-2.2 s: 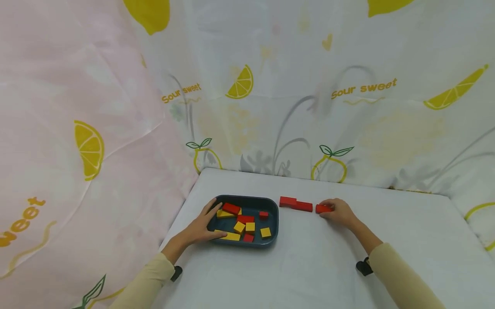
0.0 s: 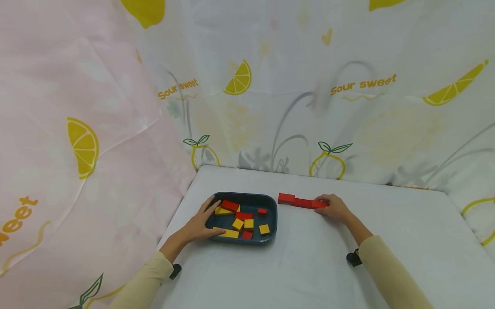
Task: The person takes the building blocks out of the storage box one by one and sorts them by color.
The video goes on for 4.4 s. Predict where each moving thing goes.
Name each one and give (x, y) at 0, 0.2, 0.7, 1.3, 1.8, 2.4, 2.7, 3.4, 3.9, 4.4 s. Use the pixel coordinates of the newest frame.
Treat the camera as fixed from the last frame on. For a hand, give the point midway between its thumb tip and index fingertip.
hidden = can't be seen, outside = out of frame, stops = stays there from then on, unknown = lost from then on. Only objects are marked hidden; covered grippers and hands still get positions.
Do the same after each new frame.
right hand: (312, 207) (312, 207) (311, 207) (311, 208) (314, 203) (262, 199) (240, 203) (225, 206) stops

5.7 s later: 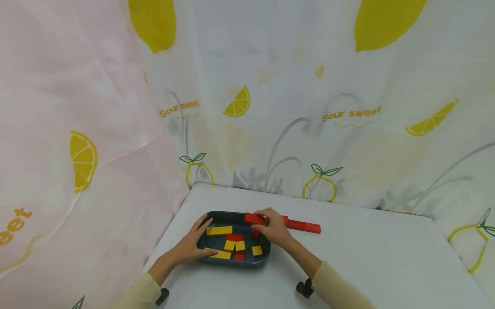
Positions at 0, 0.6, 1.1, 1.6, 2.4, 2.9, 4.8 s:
red rectangular block: (254, 219) (301, 217) (327, 218) (331, 229) stops
right hand: (248, 221) (296, 220) (322, 221) (327, 232) (325, 230) (325, 230) (327, 224)

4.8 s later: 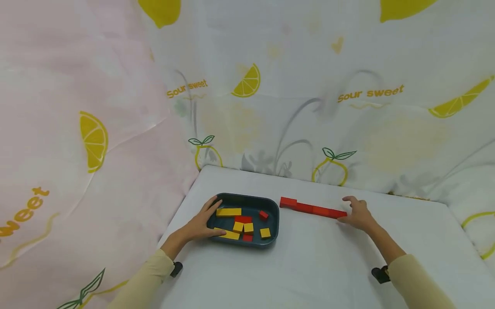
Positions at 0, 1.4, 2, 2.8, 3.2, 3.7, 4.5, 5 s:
red rectangular block: (244, 219) (244, 219) (244, 219) (244, 217) (243, 213) (242, 209) (246, 208) (297, 205)
right hand: (335, 210) (236, 217) (238, 218) (239, 219) (238, 214) (236, 211) (239, 211) (290, 209)

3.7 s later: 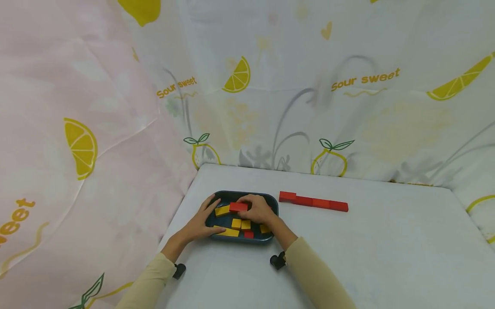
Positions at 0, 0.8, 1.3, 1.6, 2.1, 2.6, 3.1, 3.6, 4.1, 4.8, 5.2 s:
red rectangular block: (239, 207) (242, 206) (294, 201) (324, 197) (356, 200) (359, 207) stops
right hand: (233, 209) (236, 209) (287, 204) (318, 202) (349, 204) (353, 210) stops

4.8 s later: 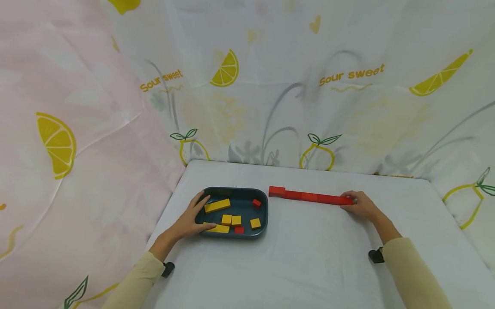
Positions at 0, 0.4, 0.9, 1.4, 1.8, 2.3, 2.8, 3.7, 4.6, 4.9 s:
right hand: (338, 203) (338, 203) (338, 203) (339, 203) (341, 201) (341, 197) (311, 200) (239, 225) (231, 230) (232, 229)

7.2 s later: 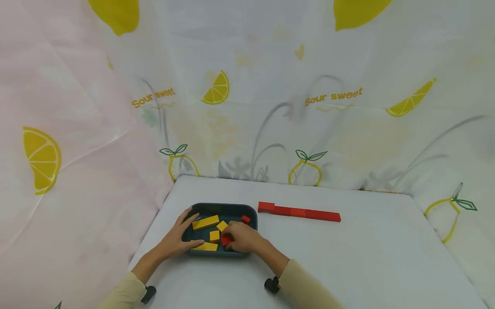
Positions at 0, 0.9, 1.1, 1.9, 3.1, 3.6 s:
small red square block: (227, 240) (262, 229) (281, 226) (338, 211) (345, 216) (345, 216)
right hand: (219, 244) (254, 233) (273, 229) (332, 214) (340, 219) (340, 219)

